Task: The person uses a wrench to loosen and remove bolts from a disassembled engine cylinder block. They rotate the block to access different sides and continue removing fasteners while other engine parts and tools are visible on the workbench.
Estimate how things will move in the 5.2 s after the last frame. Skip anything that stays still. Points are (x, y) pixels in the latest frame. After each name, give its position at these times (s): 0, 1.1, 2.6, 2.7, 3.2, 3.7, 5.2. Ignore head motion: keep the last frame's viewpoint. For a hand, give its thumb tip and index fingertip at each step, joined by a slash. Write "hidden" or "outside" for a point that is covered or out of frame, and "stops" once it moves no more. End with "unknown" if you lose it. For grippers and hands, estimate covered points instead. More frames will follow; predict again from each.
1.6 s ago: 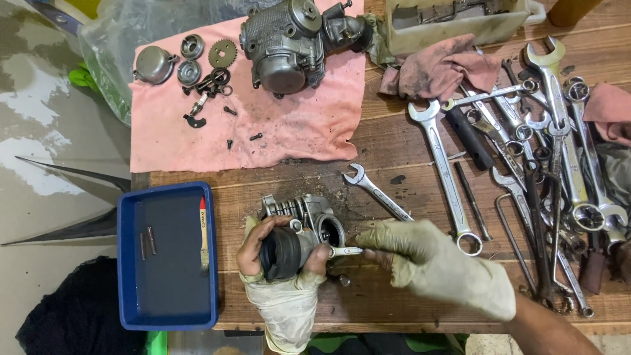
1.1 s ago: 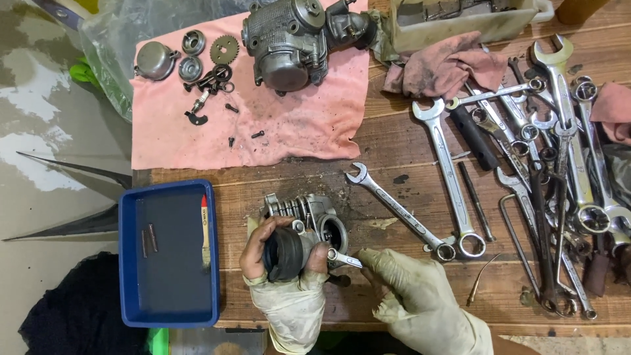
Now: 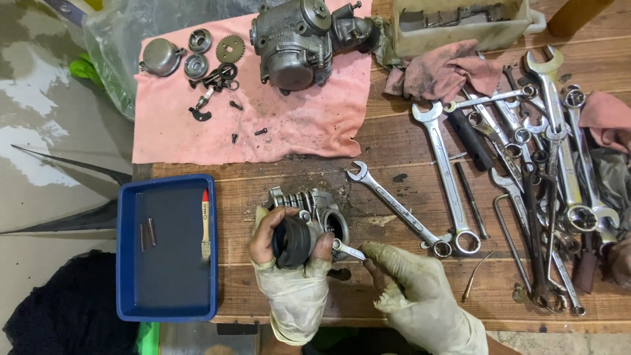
grey metal cylinder head with black rubber intake: (308, 227) (290, 243) (281, 241) (285, 240) (284, 245) (299, 235) (290, 240)
small silver combination wrench: (359, 254) (387, 193) (378, 190) stops
left hand: (327, 237)/(279, 214) (313, 261)/(279, 211) (304, 271)/(269, 212) (297, 273)/(266, 212) (232, 258)/(240, 234) (262, 267)/(265, 251) (297, 282)/(267, 207)
right hand: (376, 268)/(361, 248) (402, 210)/(397, 201) (327, 263)/(330, 224) (335, 257)/(337, 224) (341, 255)/(338, 218) (360, 250)/(358, 214) (318, 277)/(326, 232)

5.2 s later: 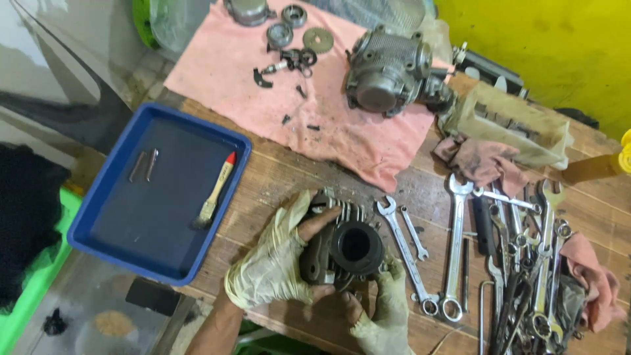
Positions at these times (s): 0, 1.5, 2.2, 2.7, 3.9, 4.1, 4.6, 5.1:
grey metal cylinder head with black rubber intake: (337, 247) (365, 249) (371, 254) (373, 251) (377, 252) (377, 253) (376, 250) (372, 250)
left hand: (335, 290)/(338, 206) (341, 232)/(337, 183) (328, 222)/(339, 203) (333, 224)/(342, 207) (335, 224)/(344, 207) (334, 224)/(342, 206) (323, 223)/(335, 203) (313, 221)/(311, 194)
right hand: (347, 292)/(365, 253) (403, 267)/(421, 231) (413, 268)/(416, 241) (418, 269)/(411, 242) (423, 272)/(412, 239) (423, 271)/(411, 241) (427, 270)/(417, 244) (416, 275)/(410, 247)

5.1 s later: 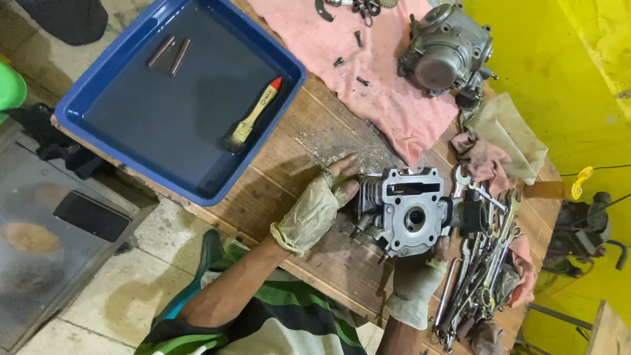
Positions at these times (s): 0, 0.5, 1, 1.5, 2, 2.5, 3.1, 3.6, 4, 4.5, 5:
grey metal cylinder head with black rubber intake: (404, 213) (408, 214) (425, 217) (429, 215) (428, 211) (419, 205) (405, 209) (400, 204) (418, 197) (383, 172) (378, 165)
left hand: (359, 174)/(357, 147) (366, 199)/(373, 156) (407, 206)/(414, 159) (405, 235)/(410, 165) (383, 260)/(413, 171) (390, 241)/(411, 169) (386, 240)/(400, 169) (383, 236)/(395, 168) (415, 217)/(406, 154) (359, 188)/(365, 128) (354, 175)/(353, 117)
right hand: (440, 242)/(427, 218) (438, 243)/(428, 211) (454, 243)/(436, 212) (469, 245)/(453, 210) (470, 234)/(468, 203) (438, 235)/(444, 217) (434, 238)/(428, 211) (423, 241)/(418, 209) (439, 245)/(426, 206) (425, 220)/(418, 189) (432, 187)/(415, 156)

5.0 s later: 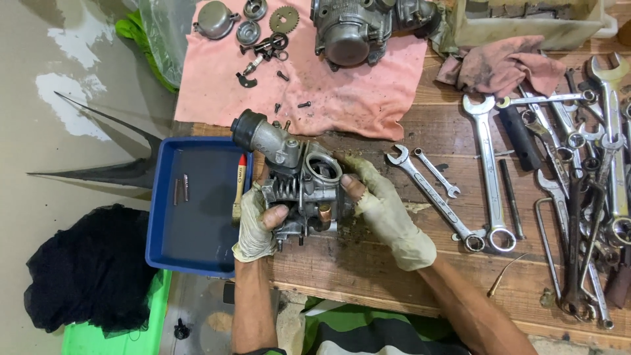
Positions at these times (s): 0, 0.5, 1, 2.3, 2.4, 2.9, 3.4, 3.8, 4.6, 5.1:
grey metal cylinder head with black rubber intake: (301, 187) (301, 189) (303, 195) (330, 206) (338, 202) (352, 205) (343, 212) (331, 208) (324, 195) (332, 195)
left hand: (289, 206)/(274, 157) (288, 213)/(290, 179) (282, 224)/(280, 178) (321, 233)/(322, 195) (324, 233)/(327, 194) (325, 230)/(339, 195) (318, 231)/(299, 200) (303, 238)/(286, 208) (308, 219)/(290, 189) (321, 240)/(292, 214)
right hand: (341, 182)/(335, 154) (343, 179)/(337, 154) (335, 185)/(331, 163) (370, 192)/(368, 177) (380, 187)/(374, 174) (388, 184)/(385, 171) (378, 194)/(379, 188) (360, 194)/(366, 186) (342, 181)/(354, 153) (367, 227)/(388, 188)

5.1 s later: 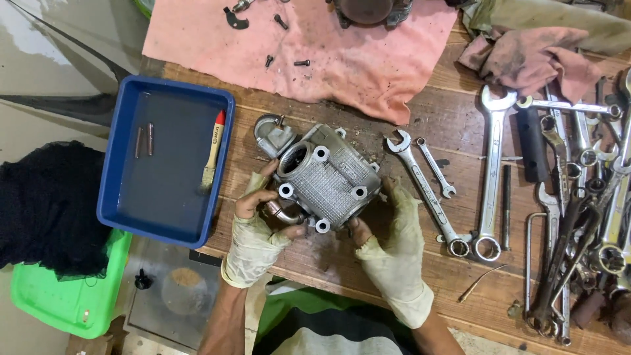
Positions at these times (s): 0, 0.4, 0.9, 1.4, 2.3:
left hand: (305, 228)/(276, 195) (307, 227)/(279, 207) (312, 225)/(277, 211) (308, 229)/(275, 210) (301, 225)/(275, 198)
right hand: (358, 221)/(389, 181) (359, 220)/(383, 198) (361, 219)/(366, 206) (371, 212)/(365, 208) (369, 221)/(371, 226)

